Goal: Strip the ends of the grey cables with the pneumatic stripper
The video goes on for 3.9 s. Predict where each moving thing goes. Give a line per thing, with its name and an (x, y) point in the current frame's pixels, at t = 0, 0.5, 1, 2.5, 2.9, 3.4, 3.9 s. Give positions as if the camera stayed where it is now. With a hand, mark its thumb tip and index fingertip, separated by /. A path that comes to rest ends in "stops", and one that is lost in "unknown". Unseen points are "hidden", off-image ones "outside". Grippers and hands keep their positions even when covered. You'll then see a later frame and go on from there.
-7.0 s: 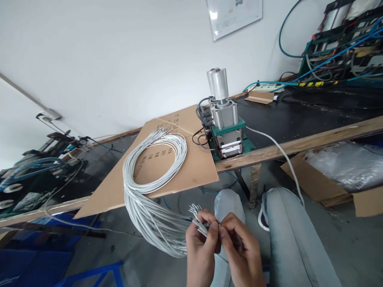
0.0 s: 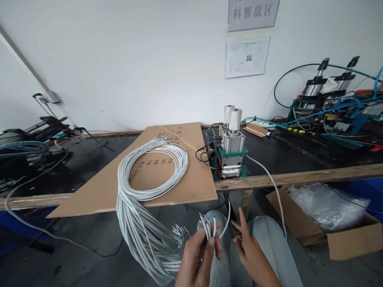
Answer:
bunch of grey cable ends: (209, 231) (214, 239) (201, 238) (198, 237) (199, 236) (200, 231) (203, 232)
grey cable: (227, 220) (237, 216) stops
grey cable: hidden (232, 237) (225, 251) (217, 246) (218, 244) (221, 253) (223, 246)
left hand: (213, 236)/(221, 229) (222, 244)/(225, 252) (222, 240)/(225, 247) (211, 236)/(214, 246) (216, 231)/(214, 246) (219, 236)/(213, 241) (220, 230)/(220, 245)
right hand: (238, 233)/(240, 209) (234, 240)/(231, 252) (231, 258)/(228, 272) (217, 241)/(213, 260) (219, 239)/(210, 253) (218, 240)/(215, 259) (223, 237)/(216, 258)

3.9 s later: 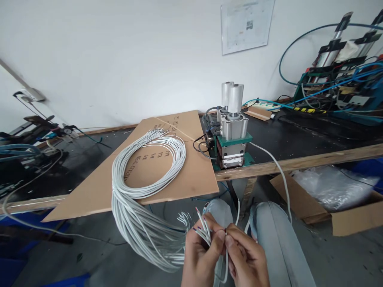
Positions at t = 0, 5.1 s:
bunch of grey cable ends: (204, 231) (224, 216)
grey cable: (226, 245) (240, 210)
left hand: (222, 229)/(223, 243) (228, 228)/(228, 234)

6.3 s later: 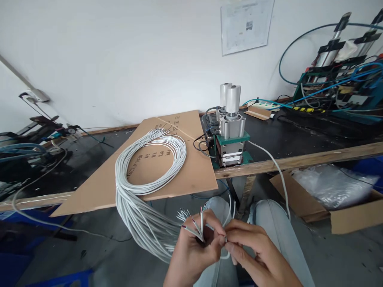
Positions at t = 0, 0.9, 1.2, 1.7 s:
left hand: (225, 234)/(220, 242) (220, 230)/(222, 236) (217, 229)/(219, 240) (224, 229)/(222, 239)
right hand: (225, 243)/(231, 266) (225, 239)/(227, 266) (224, 237)/(224, 263) (226, 238)/(224, 261)

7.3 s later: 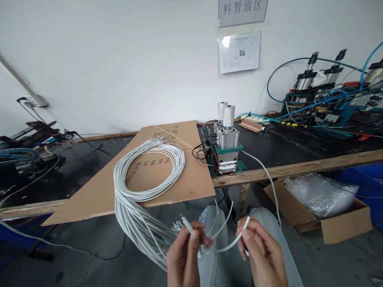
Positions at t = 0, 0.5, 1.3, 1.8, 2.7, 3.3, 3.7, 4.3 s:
bunch of grey cable ends: (190, 230) (192, 244) (195, 269) (196, 261) (199, 261) (196, 255) (199, 252) (202, 244)
grey cable: (241, 234) (223, 268) (223, 267) (224, 271) (222, 261) (221, 266) (222, 263) (224, 256)
right hand: (240, 235)/(235, 241) (224, 274)/(229, 285) (224, 265)/(233, 286) (223, 265)/(231, 284) (223, 256)/(218, 277) (221, 259)/(222, 284) (223, 259)/(220, 282) (224, 250)/(224, 274)

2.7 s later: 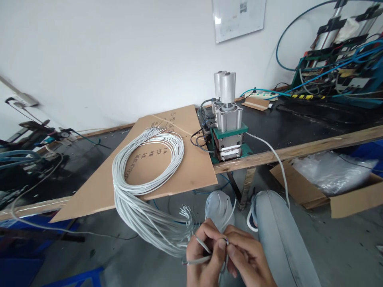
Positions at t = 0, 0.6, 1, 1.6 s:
bunch of grey cable ends: (202, 254) (199, 247) (202, 243) (205, 235)
left hand: (221, 240)/(224, 248) (225, 241)/(221, 249) (221, 239)/(222, 244) (226, 230)/(225, 235)

